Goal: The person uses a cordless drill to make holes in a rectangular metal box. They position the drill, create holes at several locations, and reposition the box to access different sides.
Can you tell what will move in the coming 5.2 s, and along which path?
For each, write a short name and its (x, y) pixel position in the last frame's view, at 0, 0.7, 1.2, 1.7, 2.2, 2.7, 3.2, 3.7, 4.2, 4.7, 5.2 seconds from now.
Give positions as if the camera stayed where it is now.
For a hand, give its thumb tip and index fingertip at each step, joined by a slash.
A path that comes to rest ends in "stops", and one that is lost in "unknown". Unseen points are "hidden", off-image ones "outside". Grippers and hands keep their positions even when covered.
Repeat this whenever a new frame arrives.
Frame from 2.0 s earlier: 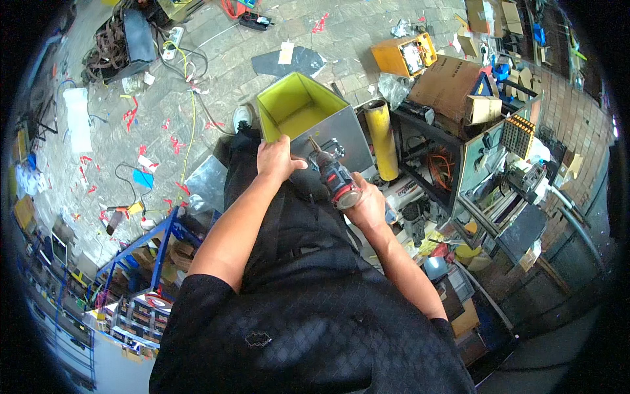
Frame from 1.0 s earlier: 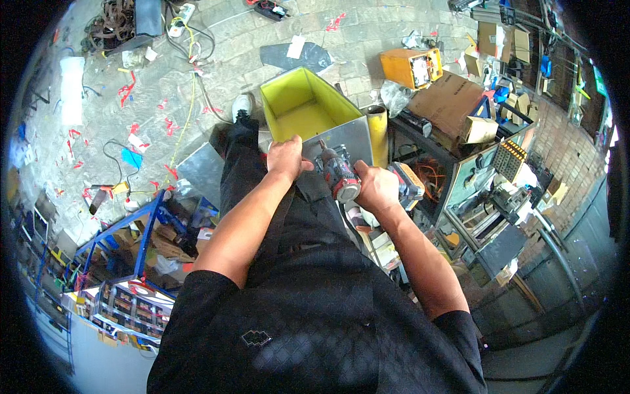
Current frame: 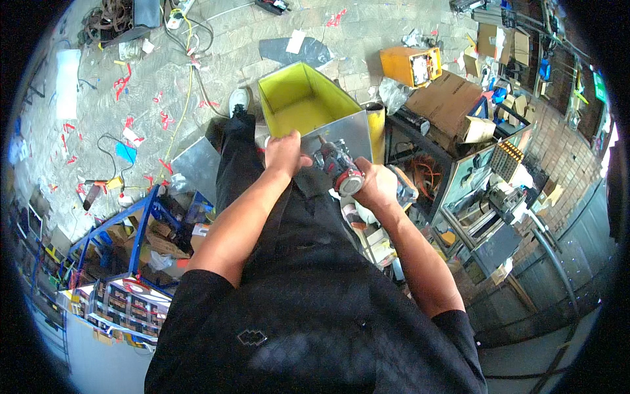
metal box with yellow lining: (312, 119) (311, 117) (312, 117) (312, 118) (311, 117) (310, 116) (310, 116) (314, 120) (320, 128) stops
gray and red cordless drill: (344, 169) (345, 169) (346, 167) (343, 171) (345, 168) (343, 168) (344, 169) (347, 171) (345, 167) (364, 189) (359, 185)
long dark drill bit: (321, 140) (321, 139) (320, 138) (322, 139) (320, 138) (320, 138) (320, 137) (324, 141) (326, 143) (337, 147) (338, 148)
right hand: (346, 181)/(358, 173) (349, 176)/(359, 171) (346, 177)/(360, 168) (347, 179)/(357, 174) (344, 180)/(357, 170) (347, 176)/(355, 170) (343, 177)/(356, 170) (351, 183)/(358, 173) (341, 184)/(347, 180) (356, 206)/(364, 192) (357, 204)/(364, 186)

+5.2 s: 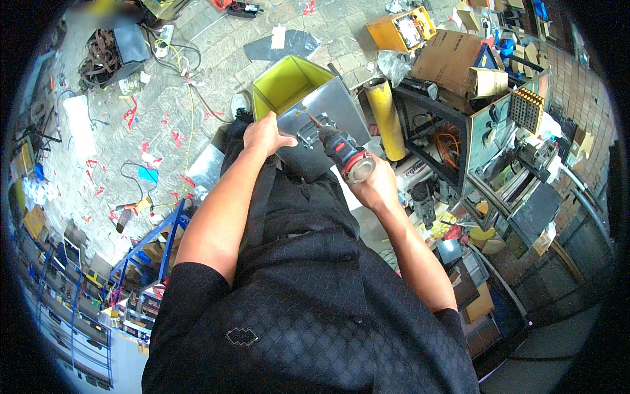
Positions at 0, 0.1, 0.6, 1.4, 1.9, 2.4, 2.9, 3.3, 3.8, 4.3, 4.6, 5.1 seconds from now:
metal box with yellow lining: (305, 112) (305, 113) (304, 111) (292, 104) (287, 100) stops
gray and red cordless drill: (348, 156) (347, 156) (330, 145) (334, 136) stops
long dark drill bit: (315, 121) (313, 119) (307, 115) stops
left hand: (294, 145)/(272, 125) (294, 145)/(272, 125) (301, 147)/(282, 126) stops
right hand: (348, 176)/(355, 156) (347, 175)/(353, 154) (338, 159)/(345, 143) (340, 140)/(350, 132) (347, 133)/(354, 123) (346, 133)/(353, 125) (344, 140)/(352, 130) (340, 143)/(352, 133) (338, 147)/(348, 139) (335, 148)/(347, 141) stops

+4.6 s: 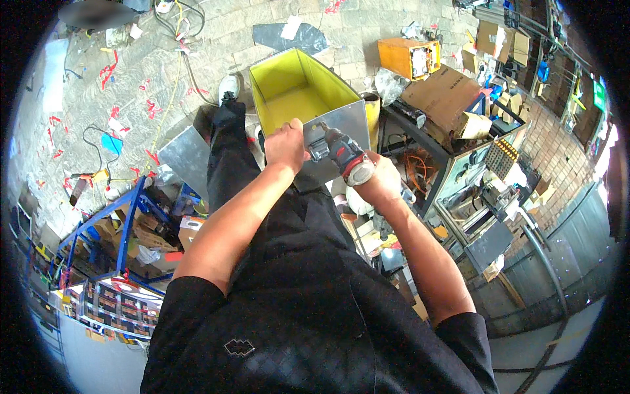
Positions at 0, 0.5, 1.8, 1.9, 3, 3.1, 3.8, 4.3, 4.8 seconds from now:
metal box with yellow lining: (307, 109) (308, 111) (308, 111) (307, 110) (322, 129) (321, 135) (319, 125) stops
gray and red cordless drill: (350, 160) (350, 162) (350, 161) (352, 160) (392, 218) (394, 217) (392, 230) (396, 241) (405, 238)
long dark drill bit: (326, 127) (325, 129) (324, 129) (324, 127) (382, 155) (382, 156) (410, 167) (426, 178) (426, 178)
left hand: (306, 155)/(295, 134) (306, 156)/(296, 135) (306, 156)/(293, 134) (306, 156)/(294, 134) (316, 150)/(306, 119) (339, 154)/(328, 128) (431, 247)/(429, 230) (430, 254)/(433, 233) (436, 241)/(428, 229)
right hand: (348, 173)/(360, 167) (346, 173)/(358, 167) (341, 176)/(350, 170) (342, 175)/(350, 169) (370, 221)/(374, 214) (371, 221)/(376, 213) (385, 225)/(393, 216) (396, 234)/(407, 226) (393, 236)/(401, 225)

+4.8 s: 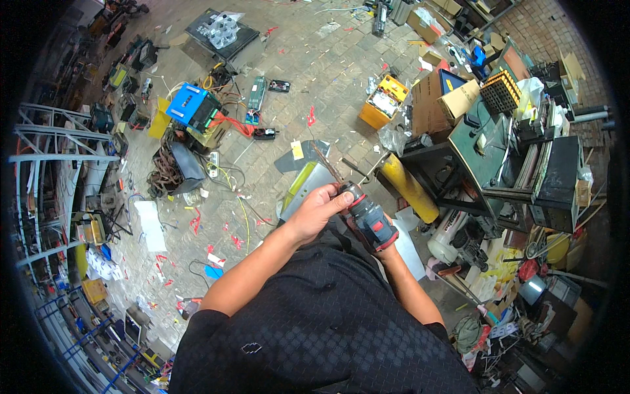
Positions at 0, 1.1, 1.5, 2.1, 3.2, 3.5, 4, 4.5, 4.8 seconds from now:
gray and red cordless drill: (371, 221) (377, 236) (412, 263) (476, 203) (477, 191) (471, 193) (464, 216) (460, 222) (471, 213)
long dark drill bit: (328, 164) (328, 169) (406, 181) (485, 170) (486, 165) (481, 160) stops
left hand: (351, 193)/(359, 194) (364, 182)/(368, 202) (447, 216)/(436, 230) (491, 178)/(487, 188) (489, 169)/(486, 180) (480, 169)/(475, 176) (468, 154)/(468, 151) (466, 150)/(462, 149) (475, 148)/(474, 155)
right hand: (350, 222)/(354, 210) (348, 242)/(354, 229) (382, 249)/(389, 245) (465, 203)/(472, 201) (469, 190)/(476, 190) (466, 194)/(474, 192) (461, 217)/(465, 214) (453, 224)/(459, 217) (463, 218)/(472, 207)

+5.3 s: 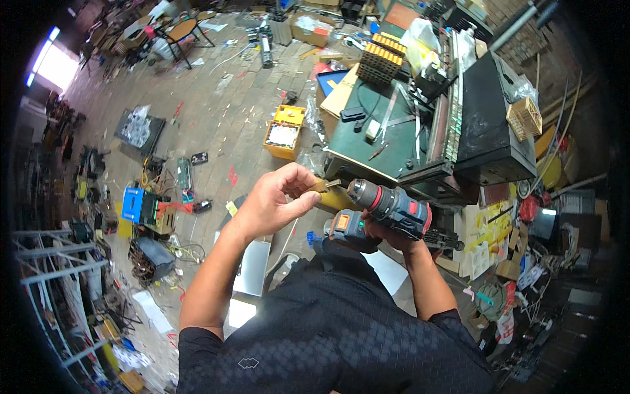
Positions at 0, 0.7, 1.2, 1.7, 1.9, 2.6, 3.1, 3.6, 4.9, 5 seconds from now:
metal box with yellow lining: (250, 266) (250, 266) (250, 266) (250, 266) (250, 266) (250, 266) (250, 266) (250, 266) (244, 249) (243, 249)
gray and red cordless drill: (394, 210) (325, 235) (273, 210) (256, 198) (258, 197) (262, 199) (263, 205) (238, 206) (236, 257) (236, 258)
gold step drill bit: (324, 186) (225, 261) (202, 220) (203, 186) (212, 185) (215, 190) (212, 200) (189, 221) (220, 256) (221, 255)
left hand: (316, 197)/(313, 190) (244, 262)/(236, 246) (252, 216)/(226, 191) (248, 164)/(234, 164) (250, 164)/(241, 171) (249, 168)/(245, 176) (246, 178)/(242, 183) (213, 271)/(216, 270) (218, 258)/(228, 268) (217, 258)/(227, 267)
right hand: (366, 228)/(363, 218) (303, 268)/(295, 258) (271, 250)/(257, 246) (263, 214)/(250, 226) (266, 217)/(263, 227) (269, 221)/(266, 230) (269, 226)/(264, 233) (239, 232)/(238, 228) (235, 254)/(236, 247) (235, 253)/(234, 245)

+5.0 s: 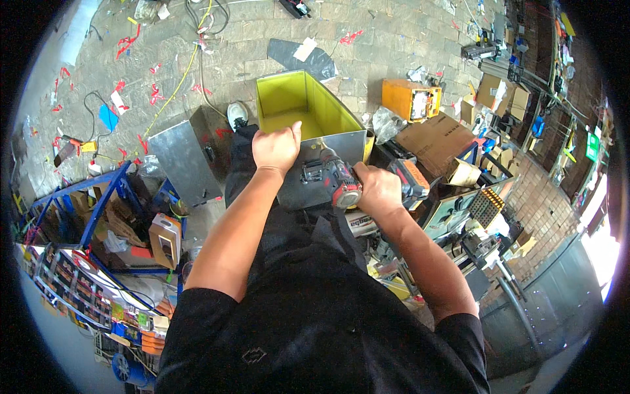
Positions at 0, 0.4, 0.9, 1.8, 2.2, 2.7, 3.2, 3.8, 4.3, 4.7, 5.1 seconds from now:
metal box with yellow lining: (308, 133) (305, 126) (298, 119) (297, 116) (300, 116) (302, 113) (301, 117) stops
gray and red cordless drill: (342, 182) (346, 172) (355, 170) (360, 170) (361, 172) (356, 164) (350, 175) stops
gold step drill bit: (322, 145) (321, 138) (326, 138) (330, 138) (333, 138) (330, 128) (326, 140) stops
left hand: (297, 123)/(285, 140) (299, 119)/(289, 135) (303, 117)/(294, 136) (303, 114)/(294, 134) (307, 115)/(296, 133) (304, 105)/(292, 124) (302, 120)/(291, 139) stops
right hand: (352, 183)/(361, 177) (365, 166)/(367, 161) (368, 169)/(373, 157) (376, 169)/(376, 155) (368, 176)/(377, 164) (358, 178)/(368, 165) (352, 187)/(365, 176) (355, 187)/(368, 177) (356, 187)/(369, 177) (354, 191)/(363, 183) (347, 192)/(354, 181)

